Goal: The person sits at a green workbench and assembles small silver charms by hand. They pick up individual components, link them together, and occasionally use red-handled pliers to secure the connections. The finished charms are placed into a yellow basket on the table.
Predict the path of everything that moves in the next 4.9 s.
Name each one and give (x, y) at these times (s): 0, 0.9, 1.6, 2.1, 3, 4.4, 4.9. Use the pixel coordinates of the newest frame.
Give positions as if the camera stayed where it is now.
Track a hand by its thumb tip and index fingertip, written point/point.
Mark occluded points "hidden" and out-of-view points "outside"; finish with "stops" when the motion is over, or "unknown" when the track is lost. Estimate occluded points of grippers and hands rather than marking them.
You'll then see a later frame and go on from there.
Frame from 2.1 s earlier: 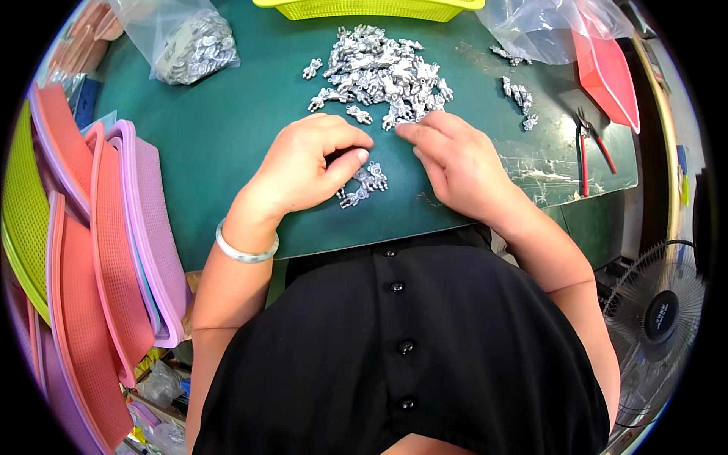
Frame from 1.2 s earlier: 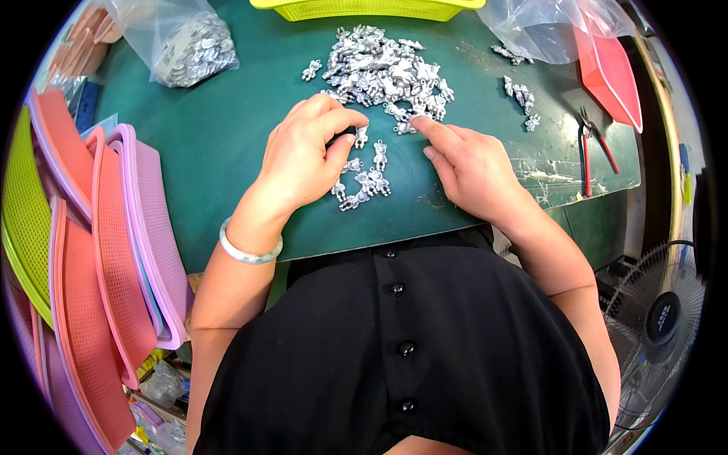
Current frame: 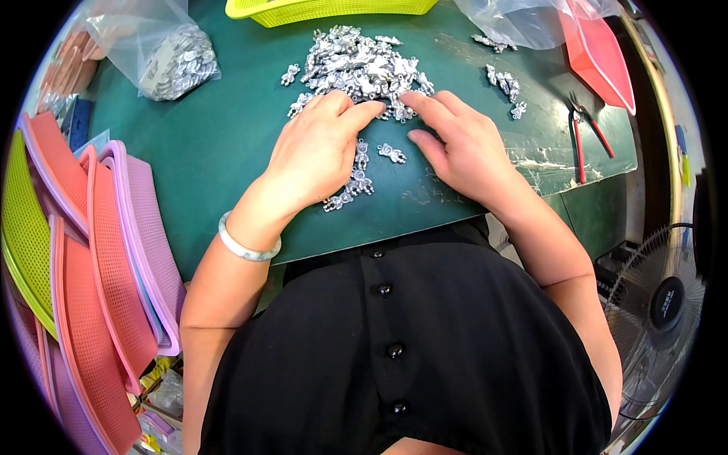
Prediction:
small bunch of silver bear charms: (355, 180) (355, 180) (355, 180) (355, 180) (355, 180) (369, 174) (356, 175)
left hand: (351, 129)/(377, 113) (334, 131)/(363, 116) (322, 133)/(352, 118) (318, 131)/(344, 116) (296, 177)/(306, 158) (384, 202)/(352, 125) (368, 180)/(364, 165)
right hand: (414, 137)/(406, 107) (428, 136)/(415, 121) (426, 150)/(419, 135) (424, 142)/(417, 129) (425, 138)/(408, 123) (383, 165)/(361, 131) (406, 156)/(393, 142)

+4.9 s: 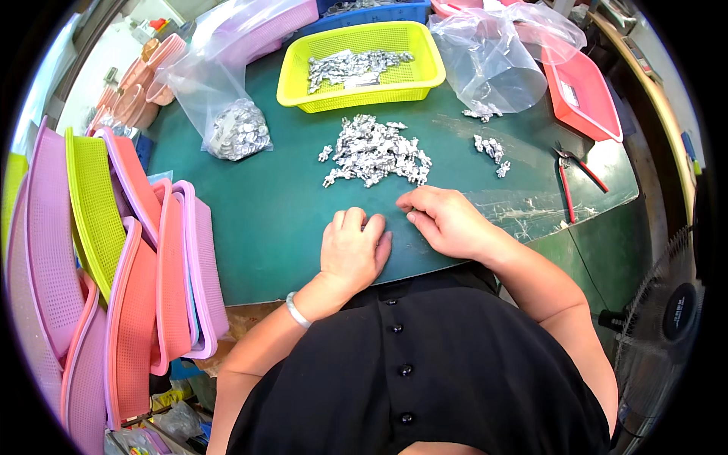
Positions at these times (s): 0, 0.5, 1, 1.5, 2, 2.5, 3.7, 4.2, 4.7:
small bunch of silver bear charms: (368, 227) (355, 228) (348, 234) (333, 201) hidden hidden hidden hidden hidden
large pile of silver bear charms: (374, 151) (374, 151) (368, 150) (358, 152) (358, 152) (365, 156) (368, 156) (365, 162) (361, 155)
left hand: (384, 237)/(380, 225) (363, 225)/(361, 219) (357, 222)/(357, 218) (344, 197)/(342, 190) (329, 45)/(318, 40) (365, 259)/(352, 224) (343, 102)/(334, 101) (365, 213)/(357, 202) (344, 228)/(349, 225)
right hand: (410, 216)/(401, 205) (429, 177)/(421, 167) (396, 163)/(384, 130) (380, 180)/(361, 164) (384, 174)/(369, 165) (383, 161)/(375, 150) (394, 165)/(380, 150) (393, 190)/(372, 166) (381, 198)/(373, 186)

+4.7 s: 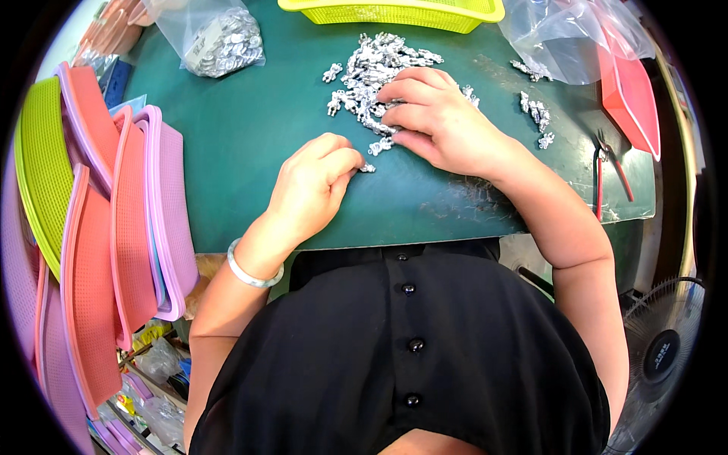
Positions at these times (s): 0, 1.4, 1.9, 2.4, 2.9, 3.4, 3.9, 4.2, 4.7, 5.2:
single silver bear charm: (366, 167) (363, 175) (362, 176) (367, 178) (371, 163) (397, 113) (412, 103) (422, 89) (511, 62) (514, 64)
left hand: (345, 168)/(354, 165) (349, 179)/(365, 157) (349, 180)/(366, 158) (355, 186)/(366, 158) (359, 180)/(365, 146) (376, 127)/(390, 92) (386, 115)/(405, 82) (394, 109)/(409, 74) (356, 151)/(366, 138) (369, 158)/(378, 152)
right hand: (397, 138)/(390, 122) (413, 177)/(407, 169) (408, 175)/(401, 167) (406, 180)/(388, 178) (398, 178)/(384, 155) (405, 142)/(400, 118) (414, 130)/(409, 110) (427, 107)/(428, 95) (509, 70)/(514, 65) (422, 151)/(420, 141)

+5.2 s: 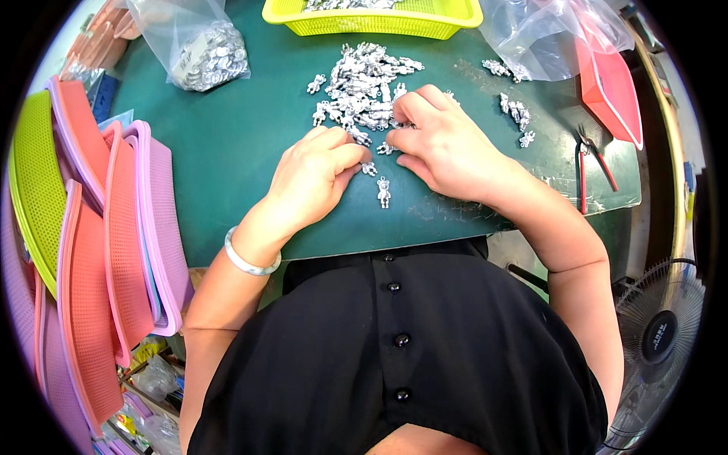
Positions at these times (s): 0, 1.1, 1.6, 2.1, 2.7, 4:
small bunch of silver bear charms: hidden (377, 179) (377, 179) (386, 187) (387, 193) (387, 193)
left hand: (355, 166)/(363, 160) (346, 170)/(362, 153) (353, 186)/(365, 163) (375, 206)/(393, 184) (364, 204)/(392, 160) (372, 191)/(385, 167)
right hand: (406, 157)/(403, 147) (419, 175)/(408, 153) (418, 200)/(406, 177) (433, 186)/(419, 168) (420, 197)/(410, 175) (428, 187)/(420, 168)

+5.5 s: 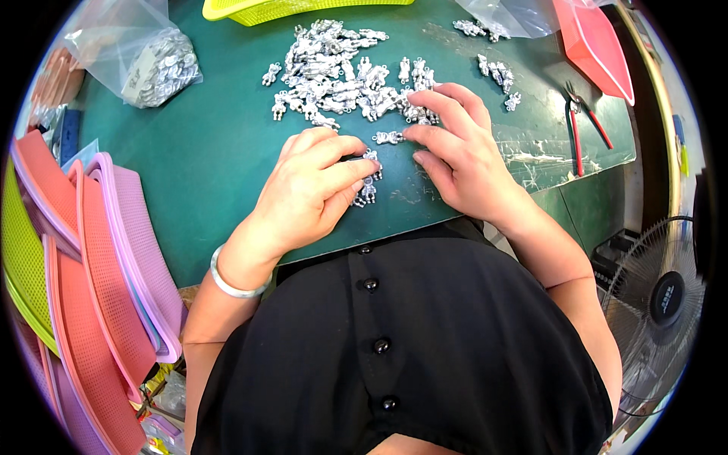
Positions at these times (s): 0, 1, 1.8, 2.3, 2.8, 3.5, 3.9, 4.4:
right hand: (421, 157)/(410, 138) (404, 164)/(390, 146) (411, 146)/(399, 123) (400, 165)/(392, 151) (412, 154)/(398, 129) (419, 166)/(416, 147) (416, 182)/(413, 172) (407, 137)/(392, 120)

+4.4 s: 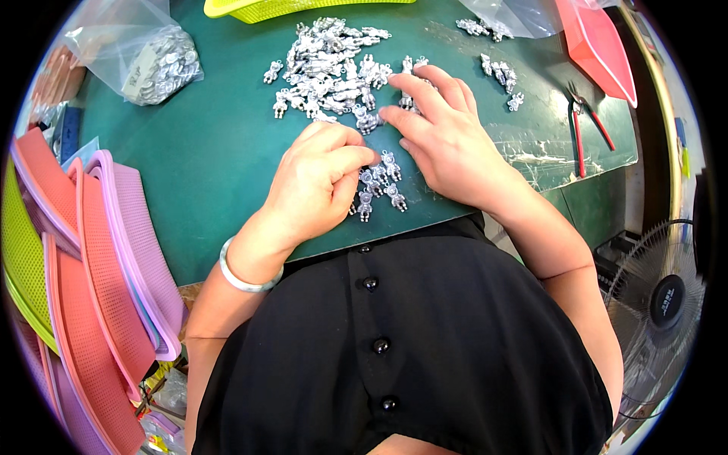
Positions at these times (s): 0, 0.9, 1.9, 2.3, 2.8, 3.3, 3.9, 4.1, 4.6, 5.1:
small bunch of silver bear charms: (379, 185) (379, 185) (379, 185) (379, 185) (379, 185) (353, 187) (317, 209) (305, 238) (301, 283) (227, 205)
left hand: (354, 165)/(370, 159) (340, 148)/(359, 132) (340, 155)/(362, 145) (338, 164)/(361, 156) (318, 156)/(341, 149) (296, 204)/(311, 196) (296, 215)/(330, 202) (295, 215)/(324, 202) (289, 233)/(312, 237) (186, 149)/(219, 161)
right hand: (409, 136)/(393, 119) (396, 151)/(404, 140) (391, 159)/(390, 144) (404, 175)/(400, 157) (401, 186)/(387, 135) (374, 223)/(349, 162) (329, 239)/(301, 207) (324, 265)/(295, 247) (331, 292)/(313, 283) (347, 98)/(331, 35)

